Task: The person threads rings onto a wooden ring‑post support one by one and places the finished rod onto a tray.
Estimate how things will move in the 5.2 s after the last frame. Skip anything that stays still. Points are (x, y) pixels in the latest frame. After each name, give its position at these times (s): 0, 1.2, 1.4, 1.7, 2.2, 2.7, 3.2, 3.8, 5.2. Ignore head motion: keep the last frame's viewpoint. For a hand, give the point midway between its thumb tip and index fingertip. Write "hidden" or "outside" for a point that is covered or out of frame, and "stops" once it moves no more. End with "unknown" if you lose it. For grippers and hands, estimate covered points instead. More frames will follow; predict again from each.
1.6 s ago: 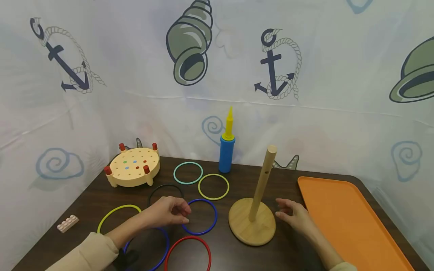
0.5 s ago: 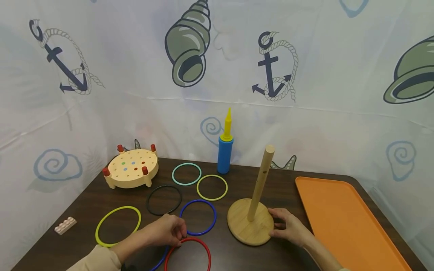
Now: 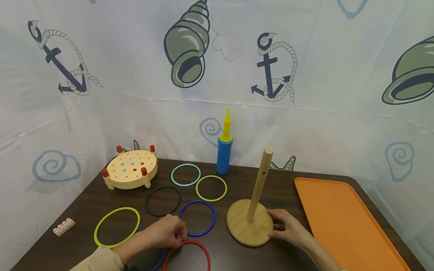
red ring: (186, 261) (241, 181) (259, 168) (264, 172) (252, 208) (250, 218) stops
left hand: (176, 242) (216, 174) (230, 164) (237, 170) (229, 200) (230, 208) (232, 209) (221, 206) (154, 226)

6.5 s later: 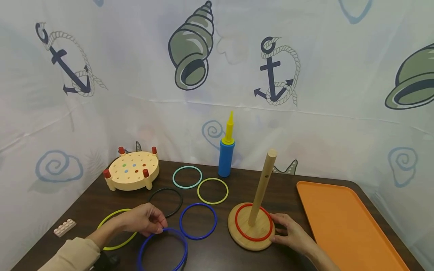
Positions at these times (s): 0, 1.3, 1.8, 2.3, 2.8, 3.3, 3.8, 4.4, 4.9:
blue ring: (163, 252) (265, 170) (254, 205) (255, 219) stops
left hand: (159, 229) (239, 160) (233, 194) (236, 206) (236, 207) (236, 208) (235, 207) (209, 201) (171, 197)

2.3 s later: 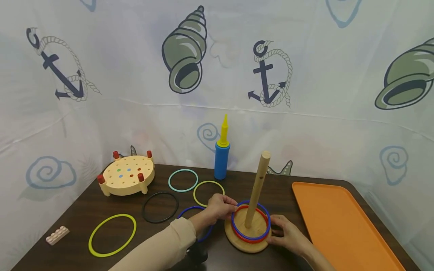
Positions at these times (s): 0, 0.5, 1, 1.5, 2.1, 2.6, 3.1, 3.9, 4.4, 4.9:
left hand: (232, 208) (232, 209) (232, 210) (231, 209) (204, 204) (167, 200) (131, 201) (107, 211) (104, 219) (102, 223)

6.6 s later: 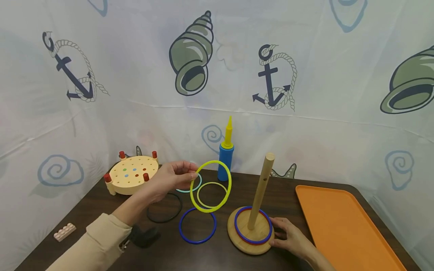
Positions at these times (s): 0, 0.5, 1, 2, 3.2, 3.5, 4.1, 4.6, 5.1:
large yellow ring: (211, 186) (250, 173) (264, 176) (253, 221) (254, 224) stops
left hand: (192, 173) (226, 161) (239, 165) (234, 207) (235, 210) (236, 210) (216, 201) (190, 202) (189, 207)

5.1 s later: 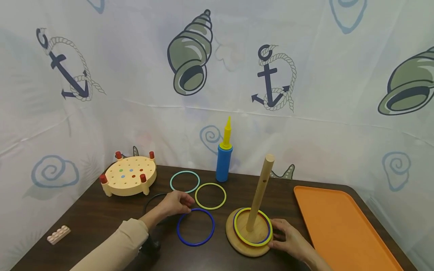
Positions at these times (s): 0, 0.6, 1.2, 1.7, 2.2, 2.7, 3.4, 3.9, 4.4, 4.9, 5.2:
blue ring: (196, 227) (198, 228) (200, 229) (219, 201) (244, 176) (264, 176) (255, 210) (255, 221) (254, 225) stops
left hand: (187, 208) (185, 212) (187, 213) (203, 189) (223, 168) (240, 168) (233, 199) (234, 209) (234, 212) (234, 213) (228, 209)

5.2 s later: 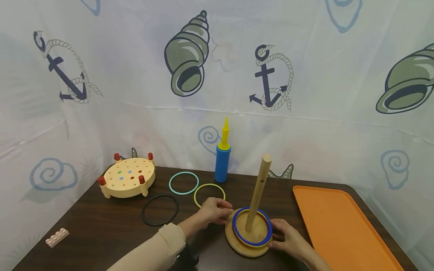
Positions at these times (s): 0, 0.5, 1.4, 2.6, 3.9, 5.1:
black ring: (161, 211) (161, 211) (161, 210) (169, 207) (260, 173) (255, 222)
left hand: (227, 210) (185, 197) (141, 204) (151, 200) (235, 163) (235, 209)

